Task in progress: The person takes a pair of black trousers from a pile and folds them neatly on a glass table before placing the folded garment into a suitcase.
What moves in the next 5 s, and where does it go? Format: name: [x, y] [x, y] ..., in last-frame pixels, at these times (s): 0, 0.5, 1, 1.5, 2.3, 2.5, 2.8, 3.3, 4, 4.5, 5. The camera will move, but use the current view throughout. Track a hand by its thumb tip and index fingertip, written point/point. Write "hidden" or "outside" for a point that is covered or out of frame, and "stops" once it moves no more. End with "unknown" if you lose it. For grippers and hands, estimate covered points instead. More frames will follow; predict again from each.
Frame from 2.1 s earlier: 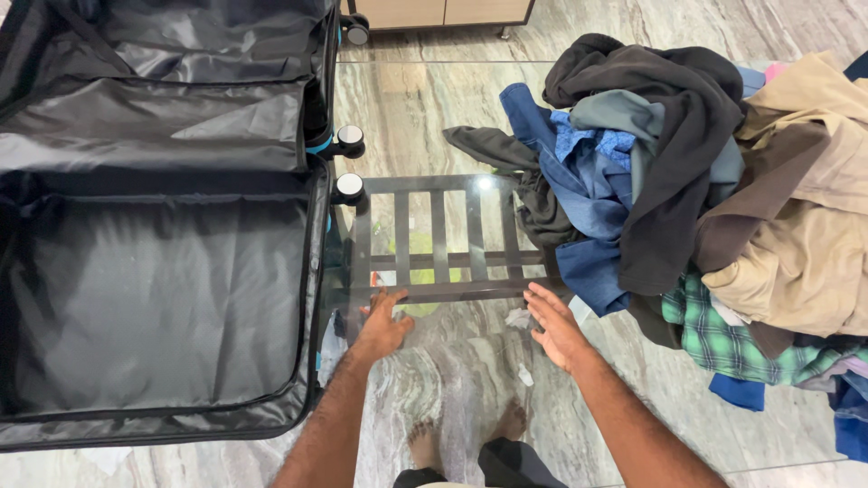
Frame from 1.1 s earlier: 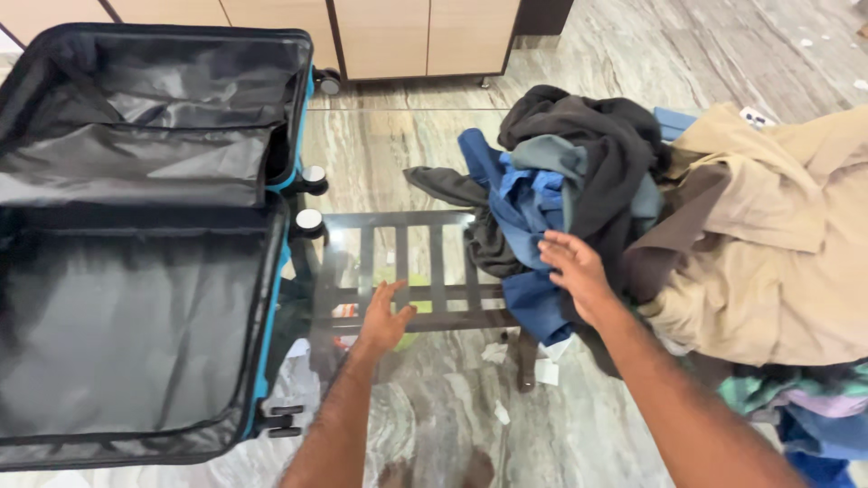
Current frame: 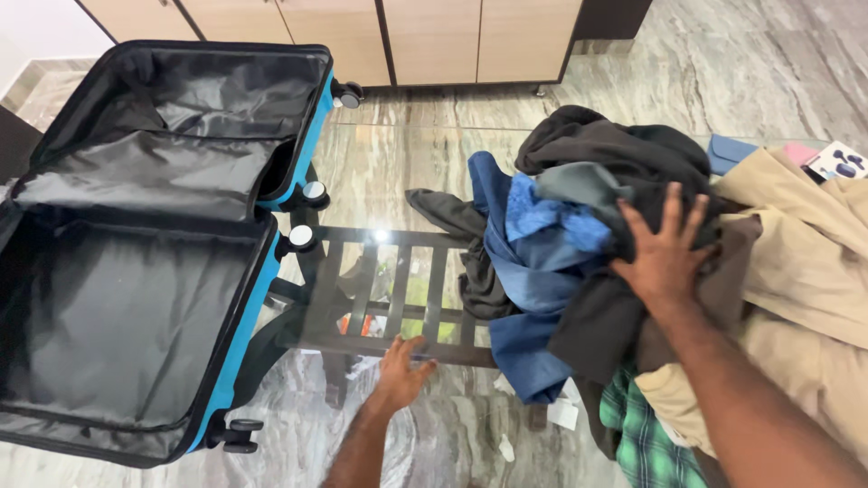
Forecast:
black trousers: [651, 203] [711, 191] [725, 212] [704, 228] [546, 250] [531, 236] [546, 258] [471, 345] [374, 340] [400, 309] [400, 321]
heap of blue and grey clothes: [542, 251] [576, 224] [571, 228] [551, 345] [551, 345] [551, 345] [551, 345] [551, 345] [547, 195] [597, 183] [427, 418]
left hand: [434, 364]/[420, 334] [446, 344]/[432, 318] [432, 342]/[421, 318] [443, 273]/[432, 249] [515, 295]/[511, 285] [512, 291]/[508, 279] [551, 363]/[531, 367] [388, 309]/[400, 285] [367, 290]/[346, 278] [380, 245]/[357, 238] [385, 256]/[365, 241]
right hand: [610, 266]/[622, 201] [680, 252]/[698, 195] [695, 234]/[729, 174] [725, 172]/[762, 156] [511, 484]/[498, 466] [590, 304]/[590, 298] [596, 240]/[594, 227] [465, 403]/[459, 383] [497, 271]/[489, 235] [591, 224]/[591, 192] [482, 253]/[493, 206]

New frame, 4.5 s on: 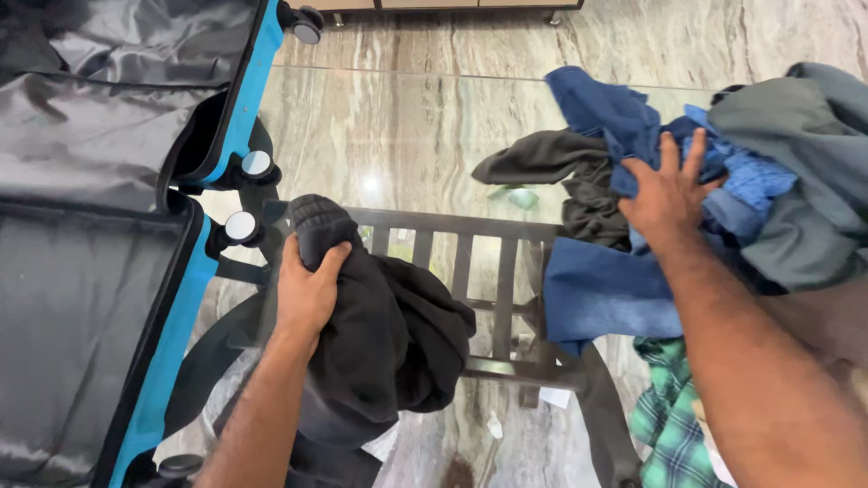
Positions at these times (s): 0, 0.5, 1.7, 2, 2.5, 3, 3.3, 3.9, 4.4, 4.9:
black trousers: [373, 332] [374, 348] outside outside outside outside outside outside outside [401, 267]
heap of blue and grey clothes: [685, 203] [694, 247] stops
left hand: [346, 247]/[316, 232] [352, 263]/[327, 236] unknown
right hand: [621, 207]/[625, 165] [482, 247]/[499, 185] [601, 307]/[713, 205] unknown

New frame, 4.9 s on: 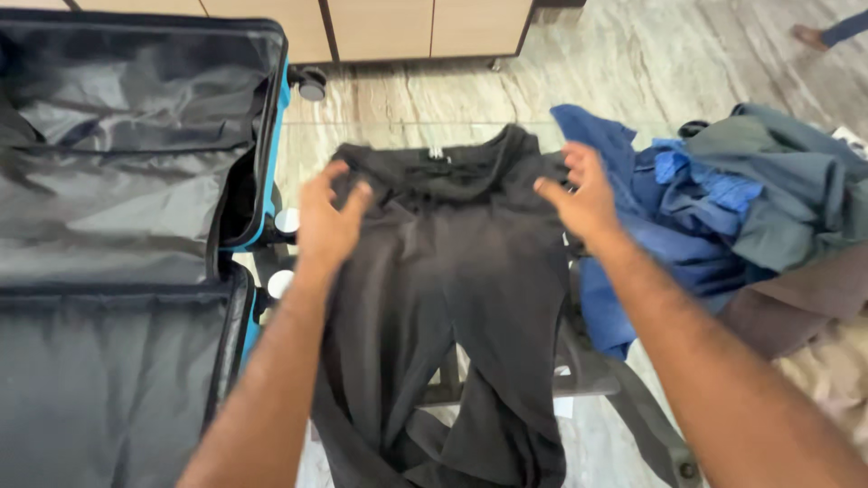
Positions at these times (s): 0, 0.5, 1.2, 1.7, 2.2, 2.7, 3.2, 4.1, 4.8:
black trousers: [448, 291] [444, 283] [446, 300] [439, 295] [454, 294] [461, 296] [460, 303] [446, 312] [438, 306]
left hand: [364, 191]/[342, 169] [416, 386]/[397, 360] outside/[483, 472] outside outside [529, 446]/[509, 426] [485, 443]/[476, 430] outside outside
right hand: [539, 186]/[568, 149] [518, 383]/[561, 349] [643, 432]/[644, 407] outside/[563, 485] outside outside outside outside outside

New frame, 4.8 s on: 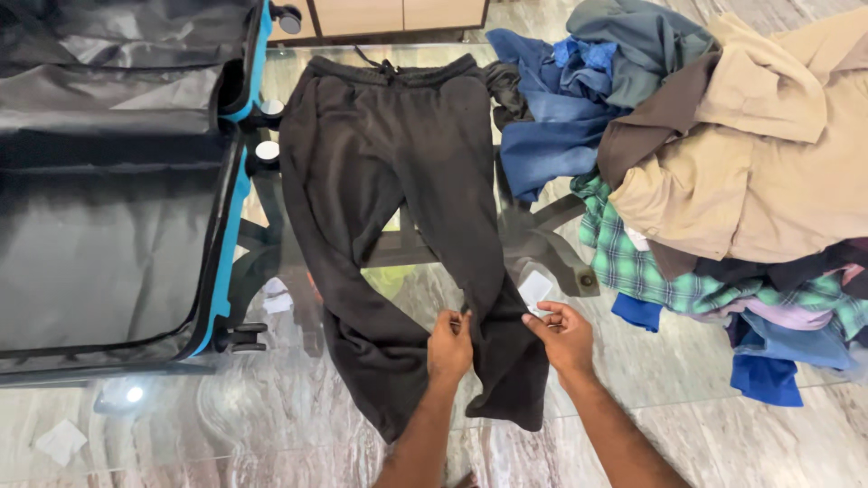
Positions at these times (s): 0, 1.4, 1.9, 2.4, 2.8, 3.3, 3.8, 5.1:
black trousers: [400, 190] [420, 227] [408, 204] [408, 204] [417, 194] [428, 169] [429, 159] [430, 170]
left hand: [467, 313]/[460, 321] [493, 414]/[488, 424] [442, 381]/[437, 398] [396, 188]/[378, 169] [403, 152]/[385, 123] [417, 112]/[397, 87] [408, 97]/[393, 82] [379, 279]/[349, 256]
right hand: [528, 321]/[539, 310] [569, 409]/[575, 418] [562, 336]/[560, 334] [462, 187]/[472, 155] [446, 159]/[458, 126] [456, 117]/[467, 88] [459, 106]/[462, 102] [382, 333]/[395, 305]

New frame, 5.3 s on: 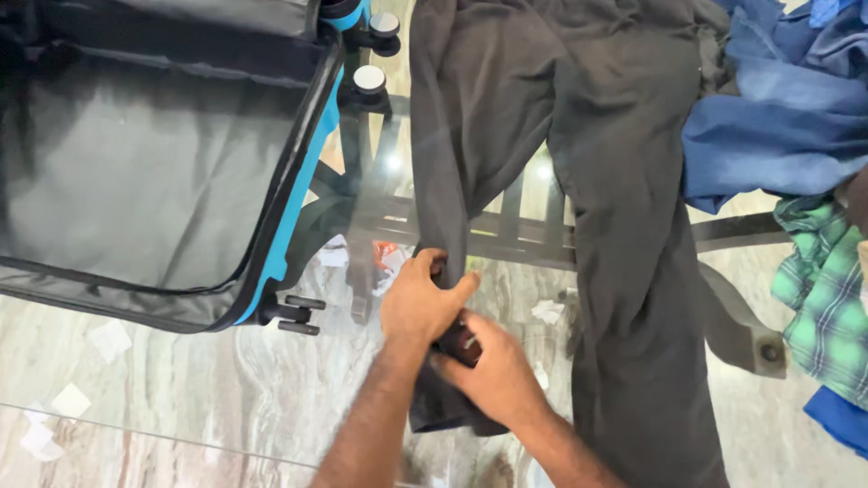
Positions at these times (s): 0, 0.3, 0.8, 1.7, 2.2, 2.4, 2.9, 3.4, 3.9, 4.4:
black trousers: [563, 142] [540, 161] [516, 139] [506, 157] [513, 177] [508, 177] [491, 196] [477, 229] [464, 248] [476, 222]
left hand: [470, 280]/[439, 257] [371, 289]/[376, 261] [303, 331]/[322, 327] [326, 368]/[317, 368] [321, 417]/[299, 390] [301, 428]/[278, 398] outside/[293, 459] outside/[292, 470] [281, 458]/[283, 438] [293, 433]/[291, 420]
right hand: [437, 362]/[449, 331] [435, 320]/[456, 294] [383, 332]/[400, 325] [407, 397]/[423, 386] [391, 459]/[434, 432] [406, 460]/[438, 440] outside/[400, 481] outside [415, 486]/[430, 480] [407, 466]/[429, 462]

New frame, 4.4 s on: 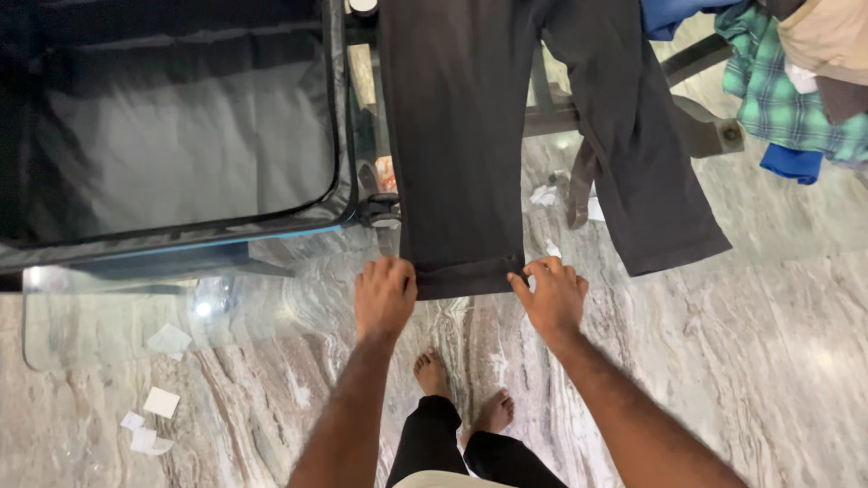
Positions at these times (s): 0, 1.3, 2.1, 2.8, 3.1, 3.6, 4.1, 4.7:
black trousers: [505, 81] [513, 39] [508, 38] [520, 55] [524, 51] [526, 59] [528, 68] [539, 54]
left hand: [412, 283]/[408, 273] [406, 217]/[399, 219] [419, 266]/[421, 232] [424, 279]/[426, 262] [427, 251]/[423, 245] [465, 257]/[463, 221] [453, 252]/[459, 214] [434, 238]/[444, 215]
right hand: [510, 282]/[526, 276] [507, 234]/[515, 232] [486, 262]/[483, 223] [507, 285]/[503, 256] [505, 253]/[509, 242] [499, 246]/[500, 212] [498, 254]/[504, 210] [511, 249]/[507, 217]

